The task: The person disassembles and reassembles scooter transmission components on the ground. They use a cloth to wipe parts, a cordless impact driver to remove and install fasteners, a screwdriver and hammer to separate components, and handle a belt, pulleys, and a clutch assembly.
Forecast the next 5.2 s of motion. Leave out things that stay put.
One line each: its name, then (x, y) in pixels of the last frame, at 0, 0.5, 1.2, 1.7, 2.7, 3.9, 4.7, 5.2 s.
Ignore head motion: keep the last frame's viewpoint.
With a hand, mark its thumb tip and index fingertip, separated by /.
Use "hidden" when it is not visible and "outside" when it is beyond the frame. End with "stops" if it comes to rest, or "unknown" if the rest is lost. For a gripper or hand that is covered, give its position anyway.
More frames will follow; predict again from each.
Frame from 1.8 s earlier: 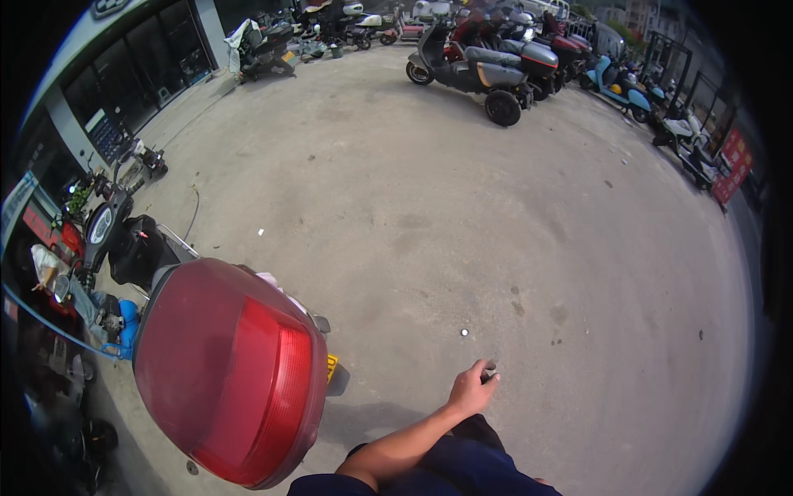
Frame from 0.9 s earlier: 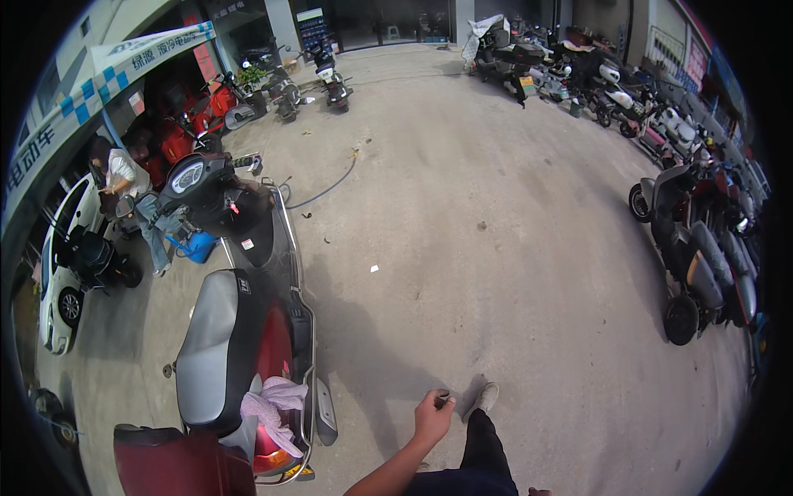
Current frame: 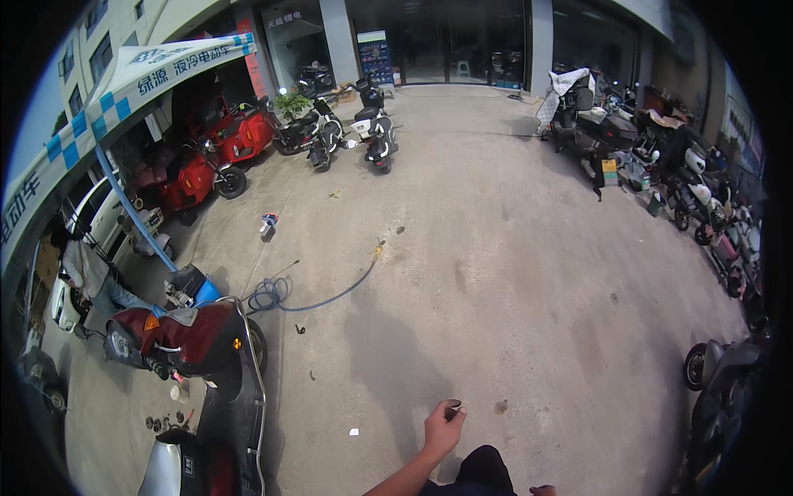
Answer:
long screwdriver with red and black handle: hidden hidden hidden hidden (369, 127) (369, 127) (372, 124) (379, 96)
small dark metal bearing: (452, 410) (482, 253) (479, 151) (482, 119) (443, 92) hidden hidden hidden
left hand: (464, 408)/(457, 402) (490, 249)/(485, 250) (484, 149)/(481, 151) (485, 117)/(483, 119) (444, 90)/(443, 92) (396, 91)/(397, 91) (394, 94)/(395, 94) (387, 80)/(386, 82)
right hand: (528, 491)/(528, 493) (545, 326)/(546, 331) (540, 253)/(542, 255) (513, 139)/(513, 142) (472, 101)/(473, 102) (394, 103)/(395, 104) (379, 126)/(378, 127) (387, 95)/(385, 97)

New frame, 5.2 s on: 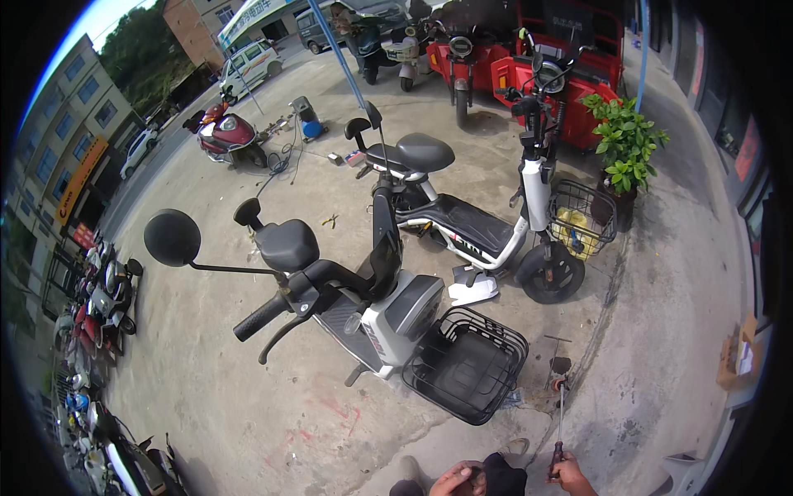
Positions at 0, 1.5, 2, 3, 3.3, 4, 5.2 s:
long screwdriver with red and black handle: (559, 436) (225, 268) (228, 198) (311, 137) (317, 97) (326, 73) (292, 67)
small dark metal bearing: hidden (162, 276) (197, 202) (273, 108) (292, 93) (314, 70) hidden
left hand: (460, 470)/(479, 466) (160, 276)/(165, 275) (198, 199)/(201, 200) (273, 106)/(274, 108) (292, 92)/(293, 93) (314, 69)/(314, 70) (295, 67)/(293, 67)
right hand: (551, 467)/(553, 460) (227, 281)/(231, 287) (228, 207)/(232, 211) (312, 142)/(310, 147) (317, 100)/(317, 103) (327, 73)/(329, 75) (293, 64)/(293, 66)

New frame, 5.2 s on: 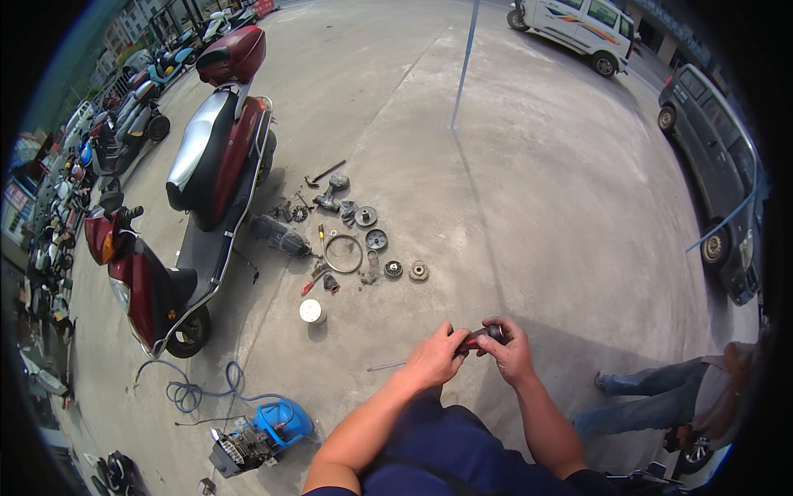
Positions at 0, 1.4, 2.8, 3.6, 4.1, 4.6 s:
long screwdriver with red and black handle: (446, 352) (397, 101) (331, 190) (334, 200) (328, 212) (327, 233)
small dark metal bearing: hidden hidden (351, 223) (340, 208) (333, 203) (347, 214)
left hand: (461, 356)/(465, 338) (399, 169)/(390, 173) (353, 219)/(349, 223) (343, 202)/(338, 206) (326, 209)/(322, 213) (319, 235)/(317, 240)
right hand: (479, 339)/(482, 324) (399, 91)/(399, 91) (328, 190)/(325, 189) (330, 197)/(326, 196) (336, 204)/(332, 206) (348, 213)/(346, 216)

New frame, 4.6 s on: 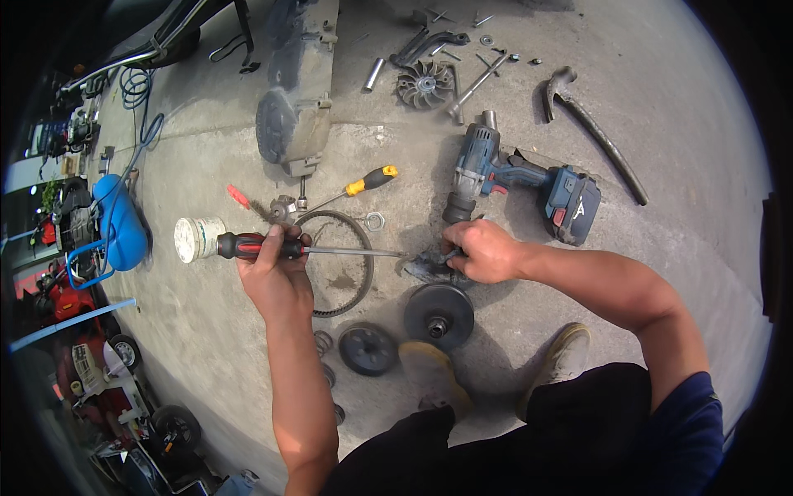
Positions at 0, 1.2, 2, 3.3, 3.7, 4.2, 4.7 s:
long screwdriver with red and black handle: (301, 249) (291, 252) (305, 258) (490, 220) (503, 219) stops
claw hammer with dark handle: (592, 126) (592, 126) (592, 126) (657, 178) (632, 166) (629, 166) (613, 183)
left hand: (275, 228)/(262, 228) (226, 231)/(234, 249) (247, 220)/(268, 232) (516, 220)/(504, 196) (522, 224)/(516, 198) stops
right hand: (454, 260)/(448, 247) (460, 254)/(461, 242) (501, 193)/(494, 170) (642, 143)/(635, 164) (599, 130)/(600, 151) (586, 135)/(590, 151) (575, 144)/(583, 159)

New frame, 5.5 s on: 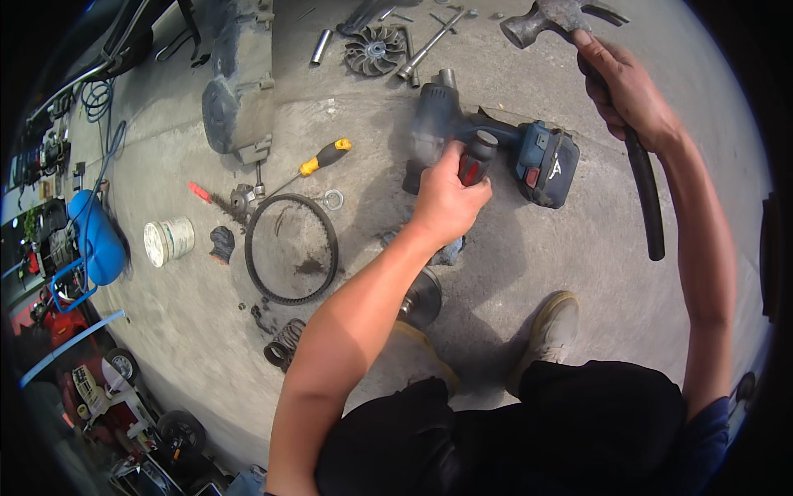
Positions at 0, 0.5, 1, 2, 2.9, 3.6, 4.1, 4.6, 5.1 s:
long screwdriver with red and black handle: (467, 176) (459, 174) (458, 171) (443, 184) (430, 175) (505, 202) (503, 208) (491, 194) (488, 198)
claw hammer with dark handle: (613, 97) (578, 138) (582, 133) (568, 149) (632, 248) (641, 205) (627, 212) (631, 180) (632, 181)
left hand: (485, 182)/(477, 159) (478, 179)/(467, 160) (488, 169)/(468, 151) (477, 146)/(467, 144) (467, 160)/(449, 163) (527, 203)/(518, 194) (523, 207)/(514, 197) (513, 194)/(504, 183) (508, 200)/(499, 187)
right hand: (556, 47)/(571, 89) (523, 99)/(538, 127) (522, 91)/(534, 121) (515, 98)/(528, 127) (626, 213)/(626, 236) (624, 179)/(612, 204) (610, 163)/(614, 185) (596, 140)/(594, 162) (600, 130)/(594, 156)

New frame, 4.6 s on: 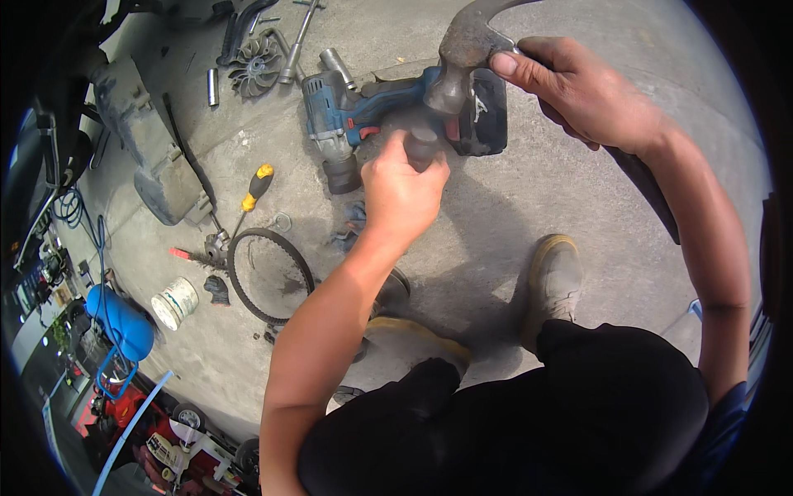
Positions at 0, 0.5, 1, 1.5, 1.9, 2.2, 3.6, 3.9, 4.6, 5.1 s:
long screwdriver with red and black handle: (418, 164) (418, 168) (420, 173) (414, 180) (419, 188) (414, 193) (405, 230) (409, 224) (397, 231) (395, 219)
claw hammer with dark handle: (570, 93) (575, 92) (579, 83) (549, 133) (584, 183) (532, 191) stops
dark pulley disc with central shaft: (388, 293) (388, 293) (388, 293) (388, 293) (388, 293) (388, 293) (372, 297) stops
left hand: (442, 154)/(429, 145) (442, 161)/(427, 151) (443, 163)/(427, 156) (439, 171)/(424, 163) (449, 188)/(426, 169) (444, 193)/(415, 156) (390, 304)/(367, 309) stops
right hand: (498, 57)/(522, 82) (504, 40)/(522, 74) (503, 43)/(525, 75) (481, 112)/(515, 118) (571, 193)/(580, 176) (439, 178)/(409, 158) (449, 184)/(451, 182) (448, 185)/(449, 174) (428, 215)/(424, 197) (424, 199)/(415, 175)

